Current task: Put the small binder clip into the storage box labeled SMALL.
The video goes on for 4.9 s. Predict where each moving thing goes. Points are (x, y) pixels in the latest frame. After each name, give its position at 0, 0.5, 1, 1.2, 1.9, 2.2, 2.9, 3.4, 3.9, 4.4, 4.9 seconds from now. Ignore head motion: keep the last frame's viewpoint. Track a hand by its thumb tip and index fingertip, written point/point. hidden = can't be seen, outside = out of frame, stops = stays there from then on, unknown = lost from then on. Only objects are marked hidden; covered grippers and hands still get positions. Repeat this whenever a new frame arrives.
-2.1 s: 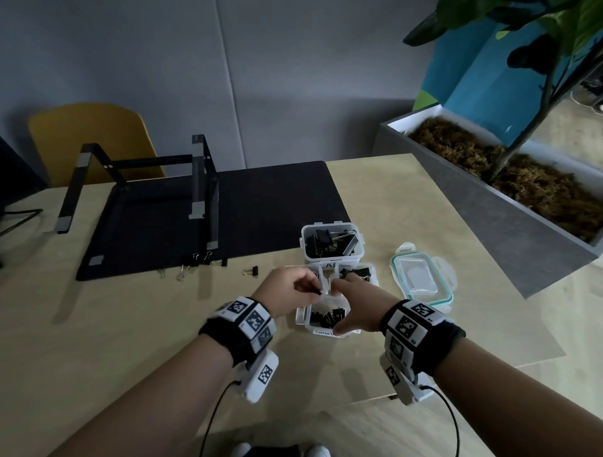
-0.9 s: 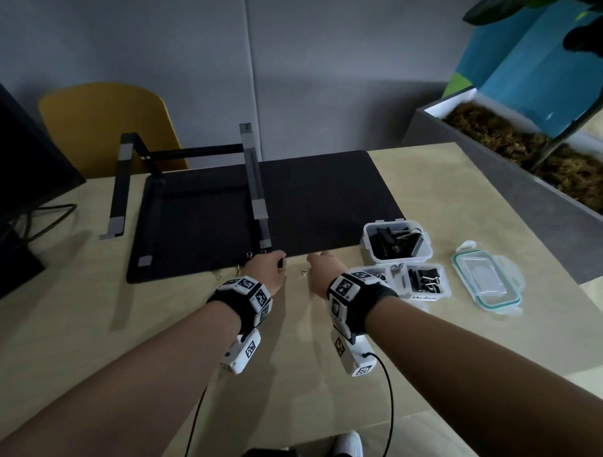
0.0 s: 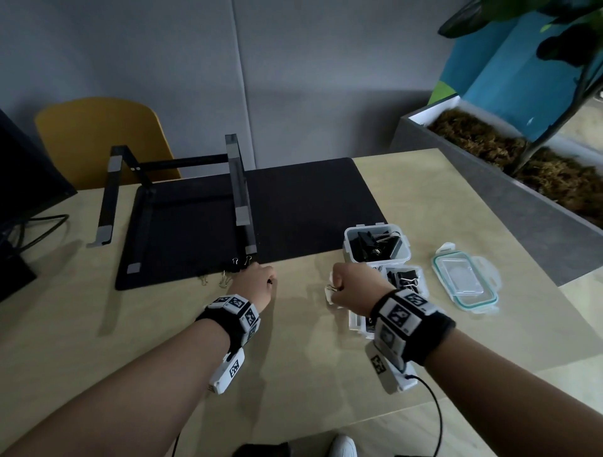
small black binder clip: (270, 281) (315, 298) hidden hidden hidden hidden hidden hidden hidden hidden hidden
medium black binder clip: (230, 269) (230, 269) (230, 269) (230, 269) (232, 265) (237, 271) (267, 276) (315, 299) (346, 287) (355, 281) hidden
clear box labeled MEDIUM in capitals: (352, 285) (352, 285) (352, 285) (352, 285) (352, 285) (352, 285) (352, 285) (352, 285) (352, 285) (352, 285) (365, 288)
left hand: (267, 281)/(273, 279) (313, 296)/(313, 283) (361, 309)/(366, 292) (304, 293)/(307, 285) (230, 279)/(223, 269) (228, 278)/(227, 273) (255, 279)/(252, 280) (314, 283)/(311, 286) (341, 270)/(344, 276) (344, 262)/(346, 266) (356, 285)/(358, 276)
right hand: (337, 291)/(336, 285) (397, 317)/(388, 303) (391, 314)/(384, 301) (361, 304)/(357, 296) (257, 286)/(245, 260) (254, 274)/(250, 267) (289, 287)/(288, 282) (377, 323)/(373, 320) (413, 306)/(407, 304) (422, 290)/(411, 280) (419, 292)/(411, 280)

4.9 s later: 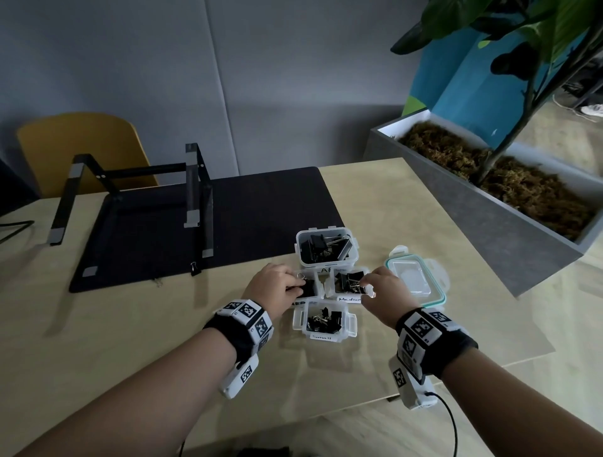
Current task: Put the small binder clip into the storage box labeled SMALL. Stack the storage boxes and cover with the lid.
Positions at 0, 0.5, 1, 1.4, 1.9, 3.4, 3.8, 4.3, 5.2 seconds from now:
small black binder clip: (195, 269) (195, 269) (211, 273) (225, 276) (315, 309) hidden hidden hidden hidden
tiny binder clip: (157, 281) (157, 281) (157, 281) (157, 281) (157, 281) (253, 298) hidden hidden hidden
left hand: (301, 285)/(305, 278) (247, 277)/(246, 269) (202, 270)/(201, 264) (228, 283)/(224, 268) (319, 314)/(323, 289) (257, 302)/(258, 298) (322, 296)/(315, 291) (289, 281)/(285, 265) (292, 277)/(284, 276)
right hand: (362, 292)/(357, 281) (322, 323)/(320, 292) (317, 330)/(316, 296) (318, 329)/(317, 295) (317, 328)/(318, 292) (318, 328)/(319, 292) (319, 329)/(320, 293) (344, 292)/(337, 272) (357, 298)/(352, 267)

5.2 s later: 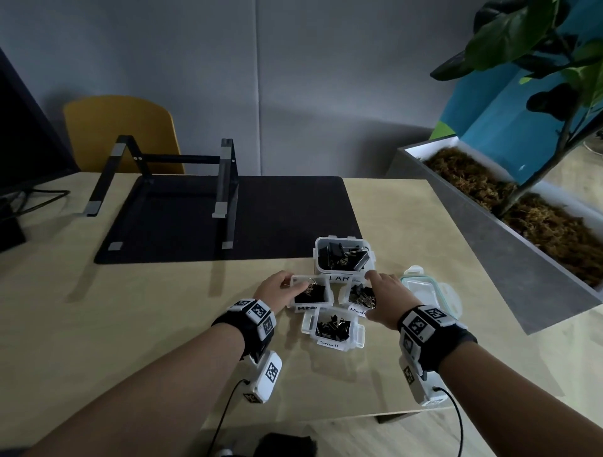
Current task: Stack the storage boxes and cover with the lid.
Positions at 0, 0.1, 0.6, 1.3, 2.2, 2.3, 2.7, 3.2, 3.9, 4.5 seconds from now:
clear box labeled Medium: (360, 296) (361, 297) (337, 272) (308, 282) (308, 281) (308, 281) (308, 281) (312, 282) stops
left hand: (308, 281)/(298, 278) (309, 290)/(297, 277) (303, 313)/(297, 276) (304, 312)/(303, 294) (281, 283)/(291, 275) (280, 278)/(290, 274) (299, 269)/(298, 257) (316, 291)/(311, 248) (320, 293)/(320, 259) (319, 293)/(320, 260)
right hand: (368, 310)/(367, 279) (368, 312)/(369, 279) (342, 290)/(337, 252) (315, 297)/(308, 259) (314, 298)/(311, 265) (313, 298)/(311, 266) (313, 298)/(311, 264) (336, 272)/(351, 285) (326, 275)/(327, 284) (323, 279)/(327, 285)

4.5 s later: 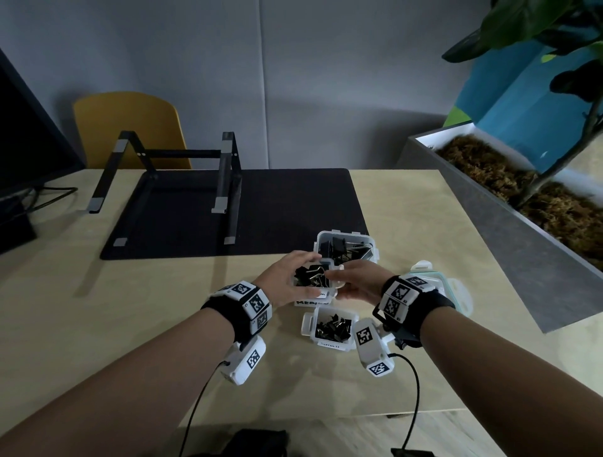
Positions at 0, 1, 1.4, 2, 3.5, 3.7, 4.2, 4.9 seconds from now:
clear box labeled Small: (333, 329) (330, 330) (331, 284) (306, 262) (311, 263) stops
clear box labeled Medium: (313, 279) (310, 278) (302, 277) (308, 290) stops
left hand: (320, 290)/(322, 255) (310, 293)/(301, 250) (299, 294)/(297, 256) (294, 290)/(300, 268) (314, 269)/(319, 239) (315, 276)/(322, 241) stops
right hand: (324, 276)/(328, 282) (337, 351)/(331, 306) (339, 305)/(330, 264) (314, 281)/(304, 242) (321, 272)/(327, 246) (331, 263)/(337, 272) (328, 257)/(325, 268) (334, 259)/(338, 261)

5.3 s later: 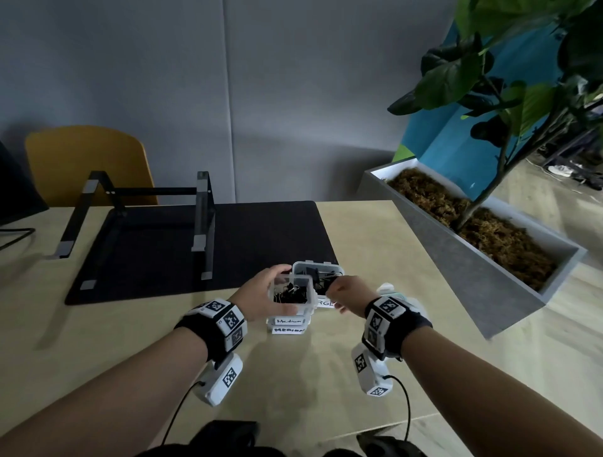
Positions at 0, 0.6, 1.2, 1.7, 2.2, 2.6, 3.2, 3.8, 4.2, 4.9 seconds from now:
small clear plastic lid: hidden (390, 304) (366, 288) (303, 277) (287, 288) (288, 287) (287, 287) (290, 288) stops
large teal-rimmed lid with yellow sticker: (400, 298) (400, 298) (400, 298) (400, 298) (400, 298) (400, 298) (400, 298) (400, 298) (390, 304) (325, 248)
left hand: (298, 308)/(294, 268) (287, 317)/(284, 276) (285, 315)/(284, 280) (260, 300)/(271, 284) (284, 289)/(268, 302) (284, 291)/(265, 303) (284, 291)/(259, 304) (282, 285)/(268, 284) (274, 269)/(278, 278) (274, 253)/(280, 239)
right hand: (329, 294)/(330, 300) (372, 317)/(398, 309) (358, 303)/(379, 285) (302, 297)/(306, 259) (291, 312)/(286, 274) (295, 295)/(297, 280) (296, 298)/(314, 295) (361, 299)/(372, 297) (381, 322)/(386, 315) (366, 250)/(362, 245)

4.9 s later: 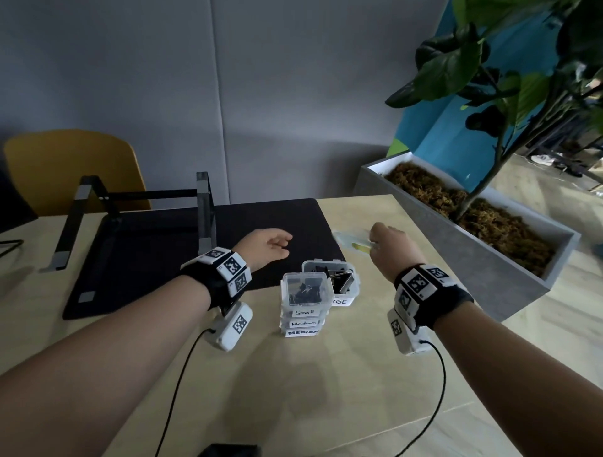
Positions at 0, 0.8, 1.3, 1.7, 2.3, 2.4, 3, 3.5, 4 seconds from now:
large teal-rimmed lid with yellow sticker: (356, 245) (332, 243) (335, 267) (336, 271) (335, 270) (335, 270) (333, 272) (328, 271) (328, 271)
left hand: (286, 253)/(291, 238) (307, 247)/(302, 247) (315, 273)/(301, 277) (314, 278)/(293, 287) (311, 279)/(300, 284) (310, 279)/(301, 284) (311, 280)/(302, 283) (312, 280)/(303, 283) (313, 268)/(299, 280)
right hand: (381, 246)/(375, 240) (344, 250)/(346, 238) (345, 276)/(354, 280) (346, 280)/(361, 277) (346, 283)/(362, 275) (346, 282)/(360, 271) (345, 282)/(350, 272) (333, 303)/(320, 253) (337, 305)/(318, 253)

